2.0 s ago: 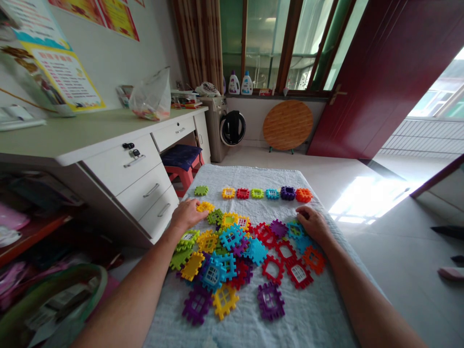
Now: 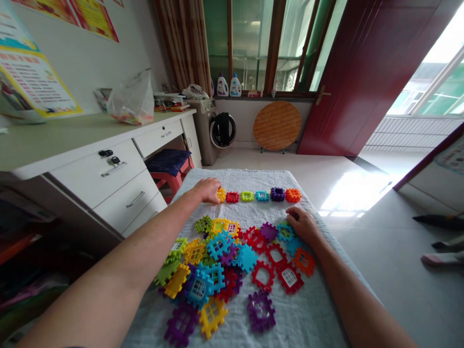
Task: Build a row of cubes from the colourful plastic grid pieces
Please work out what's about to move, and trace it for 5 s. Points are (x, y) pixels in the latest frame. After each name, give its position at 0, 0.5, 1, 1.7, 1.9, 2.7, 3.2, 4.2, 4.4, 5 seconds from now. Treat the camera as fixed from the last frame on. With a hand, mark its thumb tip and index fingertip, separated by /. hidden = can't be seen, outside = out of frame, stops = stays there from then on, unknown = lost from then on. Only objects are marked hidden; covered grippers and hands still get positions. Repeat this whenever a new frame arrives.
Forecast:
green piece with white window: (176, 246) (176, 246) (176, 246) (176, 246) (176, 246) (182, 230) (181, 234) stops
green grid piece: (204, 224) (204, 224) (204, 224) (204, 224) (204, 224) (204, 224) (204, 224) (204, 226) (205, 222) (202, 213)

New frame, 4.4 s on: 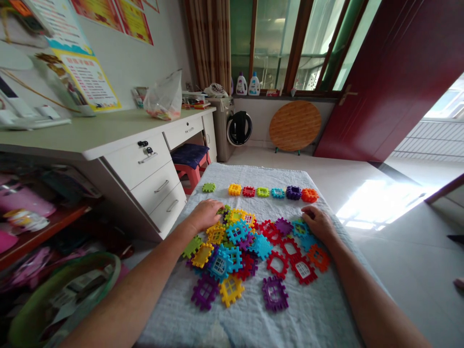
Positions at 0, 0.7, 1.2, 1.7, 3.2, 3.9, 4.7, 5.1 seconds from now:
green grid piece: (223, 211) (221, 203) (209, 204) (210, 212) (203, 204) (207, 194) (211, 187) (208, 186)
left hand: (220, 216)/(225, 211) (218, 211)/(221, 199) (205, 213)/(213, 202) (199, 227)/(207, 215) (203, 212)/(208, 200) unknown

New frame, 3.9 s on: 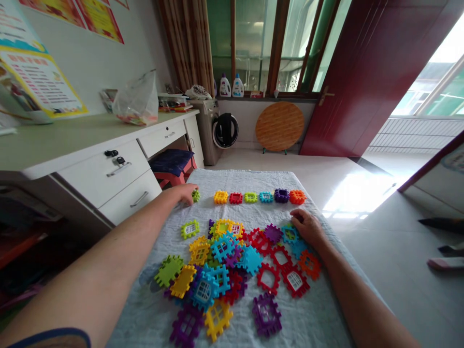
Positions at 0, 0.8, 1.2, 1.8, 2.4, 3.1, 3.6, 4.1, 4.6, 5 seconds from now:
green piece with white window: (190, 229) (190, 229) (190, 229) (192, 227) (192, 226) (199, 225) (198, 222) (207, 224) (216, 226) (214, 223)
green grid piece: (190, 206) (194, 196) stops
right hand: (293, 219)/(291, 216) (294, 219)/(291, 216) (293, 219)/(291, 216) (293, 219)/(291, 216) (293, 219)/(290, 216) (239, 228)/(232, 221) (247, 226)/(240, 223) (261, 244)/(255, 238) (263, 242)/(259, 241) (264, 242)/(259, 242)

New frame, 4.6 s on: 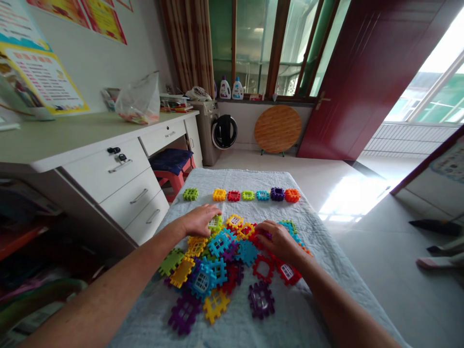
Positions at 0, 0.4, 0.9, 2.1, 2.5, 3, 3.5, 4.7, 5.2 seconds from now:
green piece with white window: (215, 221) (213, 218) (215, 215) (250, 194) stops
light blue grid piece: (219, 244) (219, 244) (219, 244) (219, 244) (219, 244) (219, 244) (219, 244) (218, 231) (214, 232)
left hand: (209, 231)/(222, 217) (211, 227)/(221, 210) (212, 225)/(222, 207) (245, 201)/(251, 191) (247, 200)/(250, 191) (251, 201)/(253, 184) (212, 226)/(216, 211) (223, 241)/(222, 217) (219, 239)/(221, 219)
right hand: (259, 236)/(254, 234) (260, 235)/(254, 235) (260, 236)/(255, 234) (261, 235)/(255, 234) (261, 235)/(255, 234) (265, 229)/(260, 229) (264, 232)/(259, 228) (251, 241)/(243, 234) (246, 258)/(236, 250)

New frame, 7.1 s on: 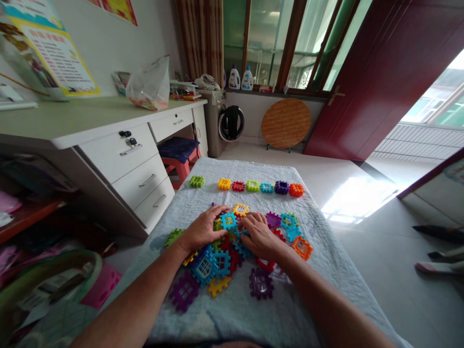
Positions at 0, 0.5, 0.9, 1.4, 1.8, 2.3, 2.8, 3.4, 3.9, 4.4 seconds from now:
light blue piece with white window: (242, 242) (243, 217) (231, 221) (231, 220) (231, 219) (237, 208) (266, 184) stops
left hand: (226, 231)/(233, 208) (219, 213)/(219, 202) (211, 212)/(212, 205) (213, 215)/(214, 208) (212, 215)/(213, 208) (213, 214)/(214, 209) (214, 215)/(214, 209) (213, 214)/(213, 209) (210, 215)/(209, 210) (209, 206)/(209, 203)
right hand: (244, 237)/(239, 231) (244, 225)/(238, 210) (232, 231)/(228, 215) (232, 231)/(225, 211) (232, 233)/(228, 215) (239, 220)/(237, 203) (270, 190)/(266, 180) (268, 192)/(267, 177) (295, 235)/(292, 224) (275, 225)/(274, 219)

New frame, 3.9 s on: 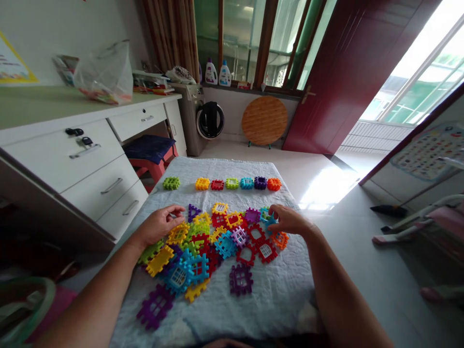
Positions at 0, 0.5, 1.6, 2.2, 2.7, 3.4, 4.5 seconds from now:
solid purple piece: (252, 216) (252, 216) (250, 211) (251, 209) (239, 211) stops
purple grid piece: (239, 236) (239, 236) (239, 236) (239, 236) (239, 236) (242, 227) (247, 215)
left hand: (186, 218)/(186, 212) (183, 208)/(184, 205) (184, 215)/(184, 210) stops
right hand: (272, 227)/(270, 217) (254, 220)/(252, 215) (252, 214)/(251, 205) (256, 213)/(255, 212) (258, 222)/(260, 222) (243, 241)/(248, 228) (250, 225)/(246, 211)

